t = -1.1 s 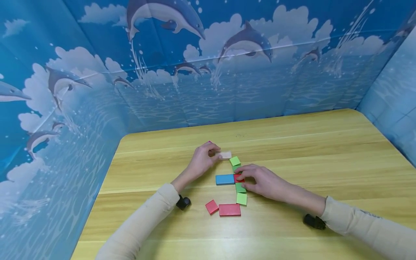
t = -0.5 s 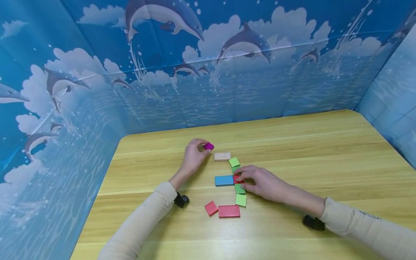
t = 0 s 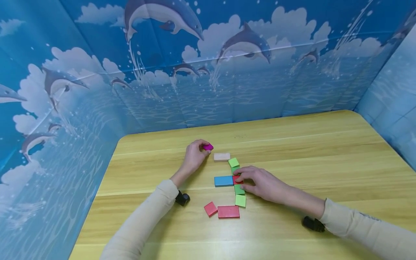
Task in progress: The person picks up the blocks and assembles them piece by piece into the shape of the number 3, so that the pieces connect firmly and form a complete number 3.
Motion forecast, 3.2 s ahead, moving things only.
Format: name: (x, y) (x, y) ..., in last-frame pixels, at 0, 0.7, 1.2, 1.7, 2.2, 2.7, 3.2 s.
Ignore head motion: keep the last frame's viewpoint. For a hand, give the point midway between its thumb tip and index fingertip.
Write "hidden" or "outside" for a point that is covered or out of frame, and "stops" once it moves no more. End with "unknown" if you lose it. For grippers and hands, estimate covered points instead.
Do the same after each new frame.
small magenta block: (208, 147) (206, 151) (207, 155) (208, 157) stops
left hand: (216, 148) (214, 152) (215, 156) (216, 158) stops

